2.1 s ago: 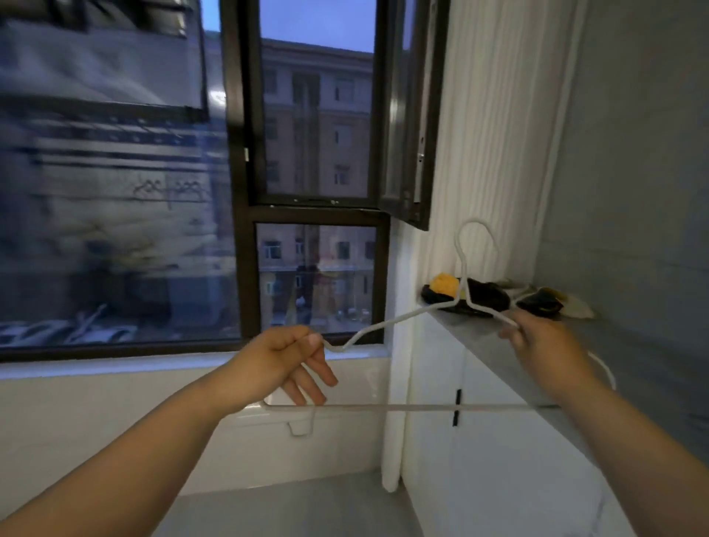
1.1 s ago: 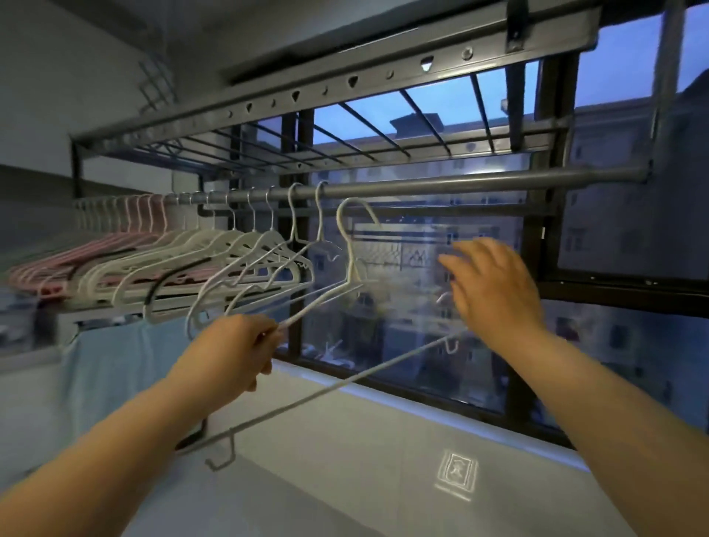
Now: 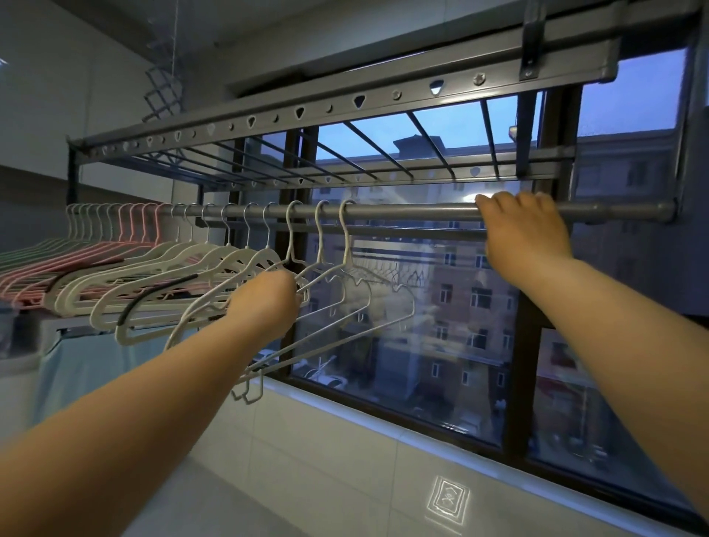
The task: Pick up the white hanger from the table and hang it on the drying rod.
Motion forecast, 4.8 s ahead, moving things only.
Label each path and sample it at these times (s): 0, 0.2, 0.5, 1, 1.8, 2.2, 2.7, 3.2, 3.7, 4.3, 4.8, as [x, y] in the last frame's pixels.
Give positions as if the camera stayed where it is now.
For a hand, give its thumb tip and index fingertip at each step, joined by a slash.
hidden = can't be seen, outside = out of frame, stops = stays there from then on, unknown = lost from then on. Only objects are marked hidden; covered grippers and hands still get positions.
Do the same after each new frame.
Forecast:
left hand: [292, 292]/[288, 303] [299, 297]/[290, 309] [308, 286]/[298, 275] [538, 413]/[526, 414] unknown
right hand: [491, 235]/[478, 190] [493, 235]/[478, 185] [491, 238]/[482, 178] outside unknown

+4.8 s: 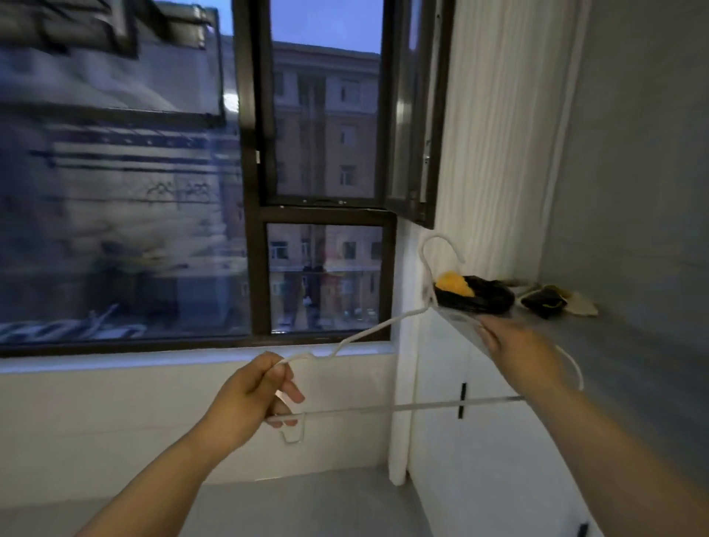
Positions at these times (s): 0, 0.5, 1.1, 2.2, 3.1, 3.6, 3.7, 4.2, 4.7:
white wire hanger: [427, 357] outside outside outside outside stops
left hand: [282, 361]/[292, 382] outside unknown
right hand: [475, 314]/[478, 333] [97, 313]/[102, 302] outside outside [185, 190]/[180, 146] [605, 403]/[609, 374] [700, 453]/[705, 423] outside outside

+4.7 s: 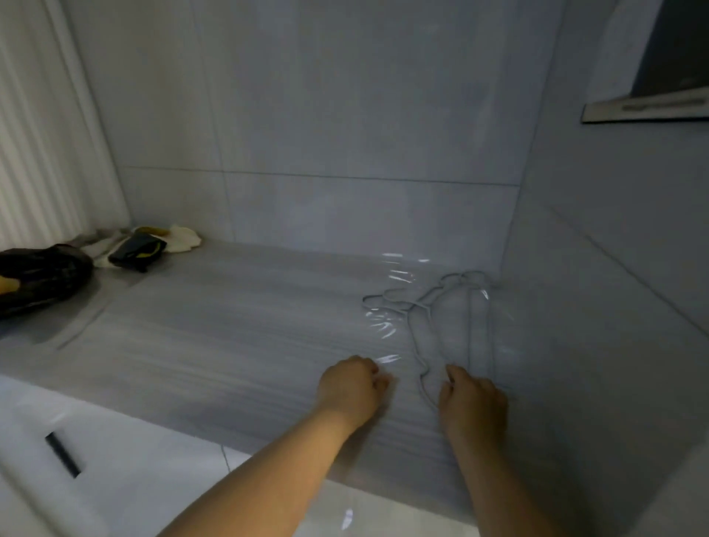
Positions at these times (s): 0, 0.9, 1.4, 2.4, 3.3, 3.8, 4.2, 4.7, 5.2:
white wire hanger: [441, 332] [373, 327] [374, 334] [151, 357] hidden hidden hidden hidden hidden
left hand: [389, 370]/[377, 371] [311, 338]/[314, 335] [320, 361]/[306, 363] outside unknown
right hand: [447, 376]/[449, 358] [458, 380]/[454, 383] [459, 386]/[452, 383] [304, 363]/[309, 317] unknown

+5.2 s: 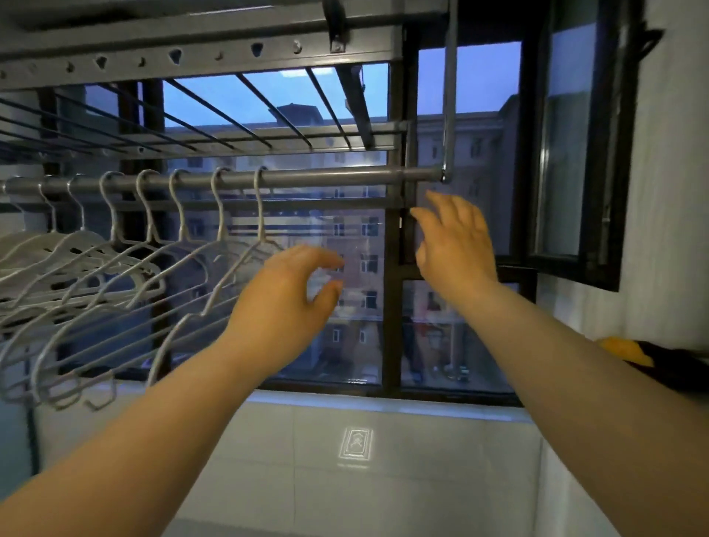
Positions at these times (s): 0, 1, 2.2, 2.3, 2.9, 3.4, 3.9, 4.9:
white wire hanger: hidden hidden outside outside outside outside outside [282, 326]
left hand: [340, 273]/[344, 248] outside outside outside outside outside [695, 419]/[691, 418] [211, 314]/[210, 338]

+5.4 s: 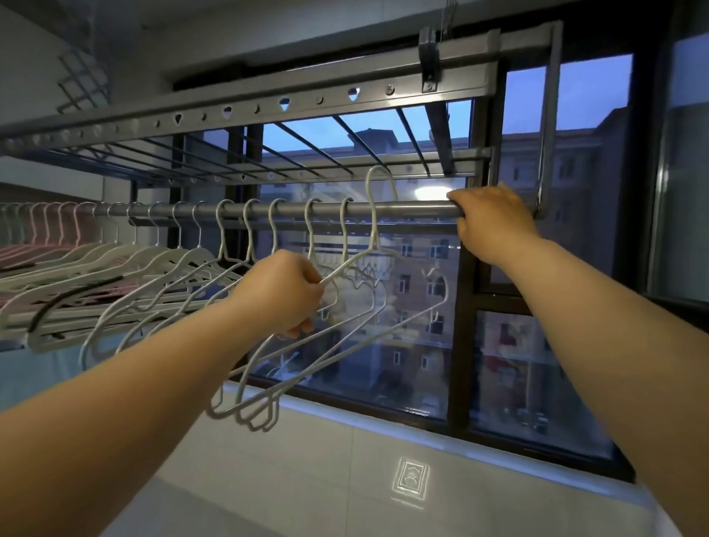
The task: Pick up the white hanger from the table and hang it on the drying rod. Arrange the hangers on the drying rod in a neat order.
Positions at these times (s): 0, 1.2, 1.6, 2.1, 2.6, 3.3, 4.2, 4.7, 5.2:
white wire hanger: [310, 299] [310, 299] [310, 299] [310, 299] [310, 299] [300, 330] [285, 326] [281, 328] [274, 324]
white wire hanger: [341, 304] [341, 304] [341, 304] [341, 304] [341, 304] [341, 304] [341, 304] [317, 331] [301, 335]
white wire hanger: [366, 299] [376, 312] [376, 317] [353, 335] [353, 335] [297, 346] [200, 337] [200, 337] [289, 335]
left hand: [321, 281]/[327, 289] [362, 298]/[359, 317] [357, 297]/[353, 317] [359, 262]/[346, 280] [188, 332]/[178, 322] [203, 387]/[216, 351] [195, 378]/[202, 365] [202, 387]/[194, 374] [201, 387]/[185, 379]
right hand: [459, 213]/[448, 188] [452, 220]/[441, 195] [447, 220]/[440, 192] [444, 212]/[445, 179] [377, 324]/[356, 337] [292, 381]/[301, 361] [199, 381]/[251, 350] [217, 392]/[240, 364] [211, 388]/[235, 346]

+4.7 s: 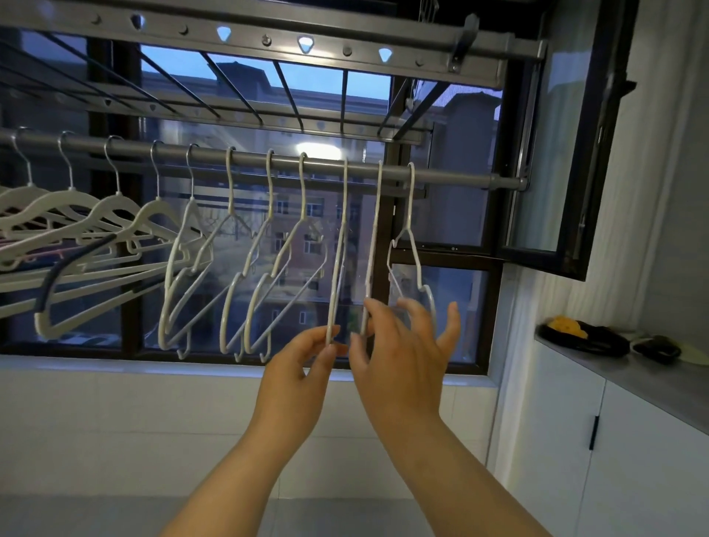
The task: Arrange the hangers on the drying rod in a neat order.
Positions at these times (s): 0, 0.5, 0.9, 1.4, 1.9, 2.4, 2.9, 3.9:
white wire hanger: [291, 277] [291, 277] [291, 277] [291, 277] [291, 277] [282, 286] [291, 281] [270, 280]
white wire hanger: [410, 286] [406, 283] [395, 289] stops
cream plastic hanger: [183, 266] [183, 266] [183, 266] [183, 266] [183, 266] [181, 264] [177, 264] [165, 268]
left hand: [332, 336]/[343, 322] [332, 336]/[343, 327] [294, 363]/[296, 344] [126, 359]/[105, 344] [160, 335]/[142, 318] [191, 315]/[175, 290] [176, 317]/[162, 286] [135, 320]/[121, 294]
right hand: [353, 337]/[362, 311] [366, 332]/[380, 294] [356, 354]/[364, 311] [183, 348]/[207, 309] [228, 311]/[257, 285] [213, 304]/[214, 286] [278, 301]/[268, 290] [223, 316]/[231, 301]

